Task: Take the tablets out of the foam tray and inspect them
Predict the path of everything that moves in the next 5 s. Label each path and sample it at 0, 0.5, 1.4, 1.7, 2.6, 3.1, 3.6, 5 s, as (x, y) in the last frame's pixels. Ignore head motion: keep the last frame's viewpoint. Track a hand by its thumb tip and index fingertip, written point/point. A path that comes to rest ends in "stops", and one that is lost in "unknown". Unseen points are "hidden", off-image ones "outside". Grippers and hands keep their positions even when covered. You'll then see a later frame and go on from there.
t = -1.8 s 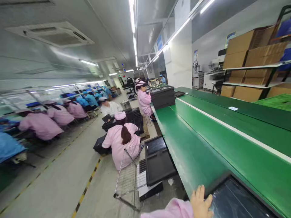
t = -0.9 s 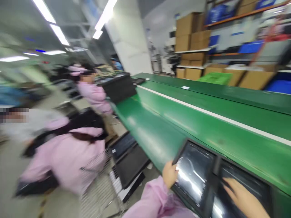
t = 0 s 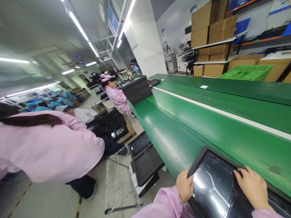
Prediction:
black foam tray: (236, 199) (247, 217) (240, 207) (252, 217) stops
black tablet with protective film: (214, 188) (212, 187) (211, 184) (212, 182) (212, 182) (212, 182) (212, 182) hidden
black tablet with protective film: (273, 207) outside outside outside outside outside outside (223, 191)
left hand: (193, 184)/(195, 177) (191, 178)/(193, 175) (200, 164)/(195, 148) (200, 164)/(197, 151) outside outside/(239, 203) (233, 209)/(247, 204) (208, 173)/(207, 165)
right hand: (237, 171)/(237, 170) (231, 173)/(229, 175) (219, 207)/(214, 204) (228, 173)/(224, 174) outside outside outside (235, 201)/(237, 208)

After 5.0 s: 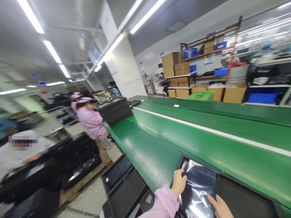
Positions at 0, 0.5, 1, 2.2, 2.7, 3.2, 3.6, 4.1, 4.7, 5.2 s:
black tablet with protective film: hidden hidden (195, 184) (195, 199) (195, 200) (198, 198) (199, 200) (214, 206) outside outside
black tablet with protective film: (199, 191) (192, 172) (194, 192) (195, 190) (196, 190) (197, 189) (198, 191) (212, 197) (205, 207) (209, 216)
left hand: (186, 178)/(186, 171) (178, 187)/(176, 183) (183, 176)/(180, 171) (186, 196)/(184, 187) (186, 197)/(184, 187) (187, 198)/(185, 187) (187, 193)/(185, 184) (201, 201)/(197, 190) outside/(199, 202) outside/(207, 214)

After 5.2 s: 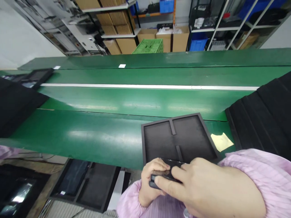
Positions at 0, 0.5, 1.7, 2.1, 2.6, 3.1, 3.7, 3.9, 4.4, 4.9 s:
black tablet with protective film: (166, 183) (184, 194) (193, 166) (193, 165) (188, 164) (188, 160) (190, 162) (191, 164) (196, 171) (200, 182)
black tablet with protective film: (167, 174) (182, 185) (192, 158) (192, 156) (188, 155) (187, 153) (189, 153) (189, 155) (194, 164) (198, 172)
left hand: (166, 204)/(166, 173) (183, 215)/(176, 177) (184, 170)/(179, 157) (184, 172)/(180, 157) (180, 172)/(176, 157) (176, 165)/(174, 154) (166, 162)/(168, 150) (182, 172)/(175, 145) (184, 171)/(179, 162) (186, 184)/(182, 168)
right hand: (180, 195)/(157, 180) (187, 198)/(172, 165) (190, 166)/(184, 164) (191, 164)/(183, 160) (185, 163)/(177, 157) (184, 157)/(175, 152) (186, 163)/(176, 156) (186, 162)/(178, 156) (194, 175)/(182, 167) (207, 201)/(184, 181)

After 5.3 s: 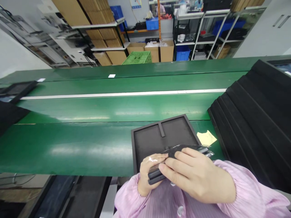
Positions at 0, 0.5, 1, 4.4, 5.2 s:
black tablet with protective film: (177, 170) (177, 164) (177, 159) (175, 166) (178, 156)
black tablet with protective film: (176, 159) (176, 157) (176, 152) (172, 158) (176, 150)
yellow sticker sheet: (206, 139) (206, 139) (206, 139) (180, 135) (180, 133)
left hand: (167, 175)/(167, 161) (171, 170)/(167, 160) (169, 162)/(169, 153) (166, 160)/(168, 156) (168, 158)/(168, 152)
right hand: (174, 175)/(160, 166) (174, 168)/(162, 159) (171, 159)/(163, 154) (179, 132)/(177, 132) (190, 123)/(189, 124)

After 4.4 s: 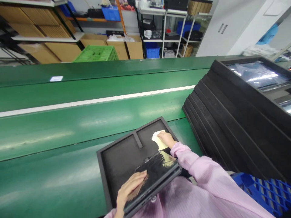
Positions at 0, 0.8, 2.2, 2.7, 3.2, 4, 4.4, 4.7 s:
black tablet with protective film: (153, 190) (156, 176) (154, 172) (154, 173) (152, 173) (142, 186) (141, 182) (141, 180)
black tablet with protective film: (149, 180) (153, 169) (151, 166) (151, 166) (149, 168) (142, 175) (141, 173) (141, 172)
left hand: (142, 186)/(145, 179) (145, 183)/(144, 173) (146, 179)/(147, 170) (147, 179)/(147, 171) (142, 179)/(145, 170) (135, 190)/(138, 179) (135, 185)/(136, 176) (135, 183)/(136, 174)
right hand: (158, 137)/(156, 137) (167, 127)/(166, 128) (141, 193)/(131, 197) (142, 197)/(133, 197) (137, 207)/(132, 192) (124, 198)/(120, 191) (124, 191)/(120, 187) (124, 190)/(113, 186)

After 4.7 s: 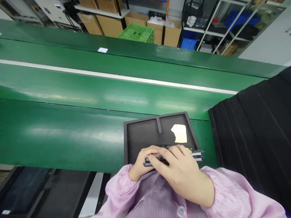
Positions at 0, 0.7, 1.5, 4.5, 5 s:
black tablet with protective film: (172, 162) (194, 185) outside hidden hidden
black tablet with protective film: (172, 154) (193, 174) (213, 203) hidden hidden
left hand: (161, 161)/(163, 154) (181, 197)/(184, 172) outside/(206, 215) unknown
right hand: (162, 163)/(151, 156) (206, 169)/(200, 161) (225, 190)/(214, 178) unknown

